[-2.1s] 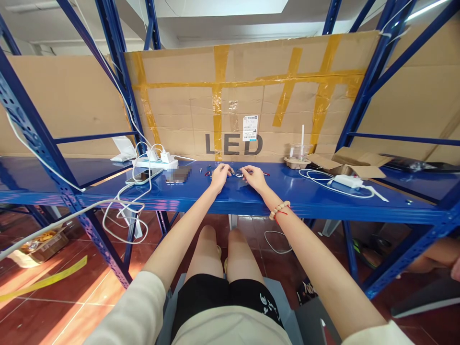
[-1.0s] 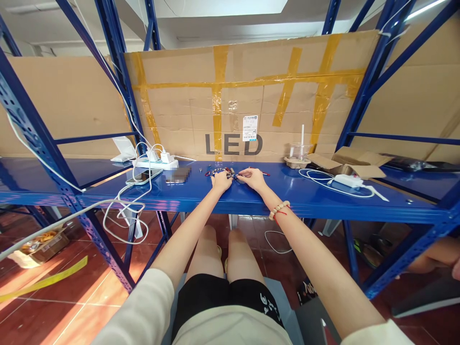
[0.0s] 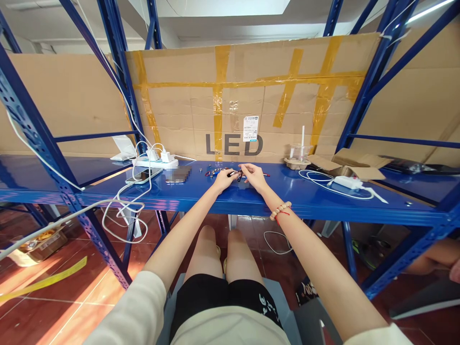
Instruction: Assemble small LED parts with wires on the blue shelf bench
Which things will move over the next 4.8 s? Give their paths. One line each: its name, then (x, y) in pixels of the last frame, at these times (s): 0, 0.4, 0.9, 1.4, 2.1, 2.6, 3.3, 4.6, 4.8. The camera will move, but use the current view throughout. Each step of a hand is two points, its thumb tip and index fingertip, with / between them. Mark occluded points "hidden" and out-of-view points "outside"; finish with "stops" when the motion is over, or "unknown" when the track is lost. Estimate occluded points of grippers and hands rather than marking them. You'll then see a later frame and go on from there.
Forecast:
left hand: (239, 174)/(240, 177) (239, 173)/(240, 177) (234, 166)/(235, 168) (234, 166)/(235, 166) (239, 170)/(239, 176) (230, 167)/(232, 172) (233, 166)/(232, 174) (233, 167)/(233, 173) (232, 166)/(233, 169)
right hand: (241, 165)/(238, 166) (240, 164)/(239, 171) (238, 169)/(236, 170) (240, 167)/(238, 169) (242, 166)/(239, 167) (234, 173)/(232, 168) (238, 170)/(234, 165) stops

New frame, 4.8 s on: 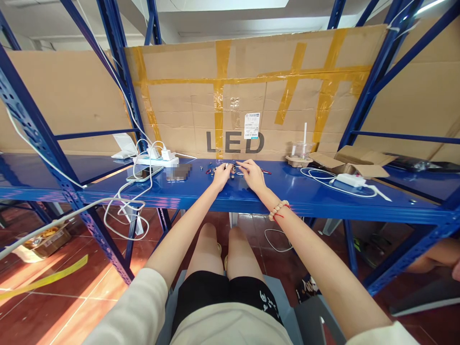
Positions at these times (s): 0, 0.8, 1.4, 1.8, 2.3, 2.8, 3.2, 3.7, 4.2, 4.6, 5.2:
right hand: (241, 167)/(235, 161) (239, 167)/(235, 166) (236, 169)/(235, 169) (233, 172)/(232, 173) (232, 175)/(233, 180) (235, 174)/(233, 178) (237, 172)/(235, 176) (239, 169)/(235, 168) (240, 171)/(239, 171) (239, 167)/(236, 166) (236, 171)/(235, 169)

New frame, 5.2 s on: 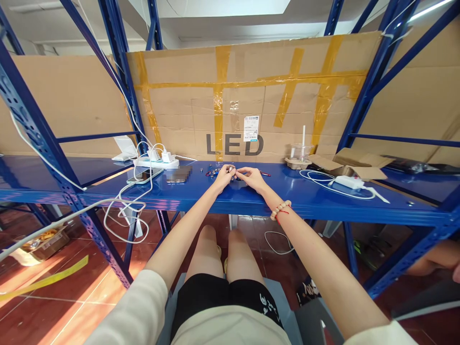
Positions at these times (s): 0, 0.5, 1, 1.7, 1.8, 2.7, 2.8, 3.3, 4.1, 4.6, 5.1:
left hand: (236, 168)/(235, 167) (236, 175)/(239, 173) (238, 175)/(242, 173) (239, 174)/(242, 172) (239, 174)/(242, 171) (238, 173)/(240, 174) (239, 174)/(240, 175) (240, 176)/(236, 176) (239, 176)/(241, 174) (238, 171)/(240, 173) (239, 172)/(238, 179)

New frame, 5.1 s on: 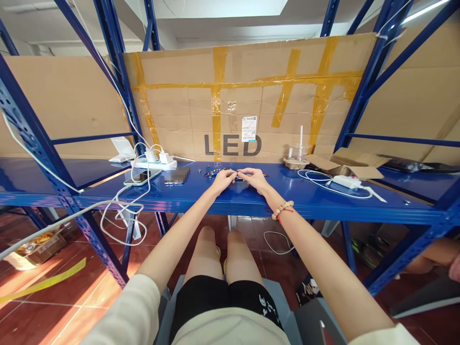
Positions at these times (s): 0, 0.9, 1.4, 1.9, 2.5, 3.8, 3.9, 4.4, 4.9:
left hand: (237, 173)/(237, 180) (240, 177)/(243, 177) (238, 173)/(240, 173) (238, 177)/(237, 178) (240, 178)/(239, 177) (237, 174)/(240, 175) (238, 175)/(240, 175) (238, 178)/(242, 172) (239, 179)/(244, 172)

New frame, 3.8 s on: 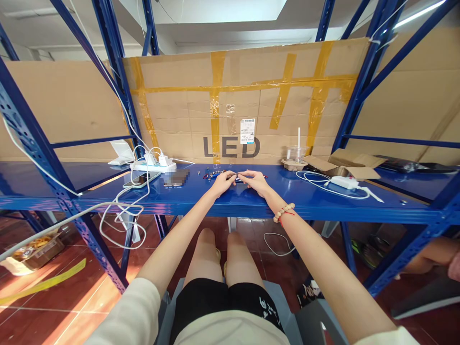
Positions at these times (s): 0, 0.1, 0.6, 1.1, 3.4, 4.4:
left hand: (236, 176)/(239, 177) (237, 177)/(239, 177) (237, 180)/(241, 174) (238, 181)/(243, 174) (225, 169)/(226, 179) (235, 175)/(236, 184)

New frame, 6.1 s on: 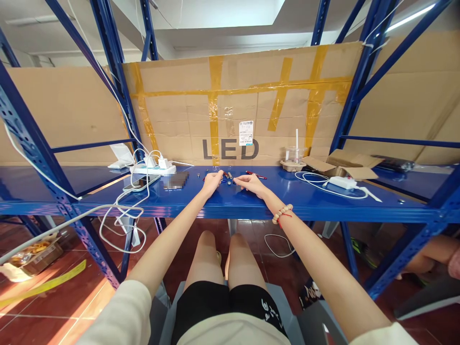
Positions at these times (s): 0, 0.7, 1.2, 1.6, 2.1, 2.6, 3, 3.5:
left hand: (224, 172)/(220, 180) (215, 167)/(218, 173) (219, 165)/(215, 175) (220, 169)/(221, 171) (211, 168)/(212, 168) (209, 176)/(204, 175) stops

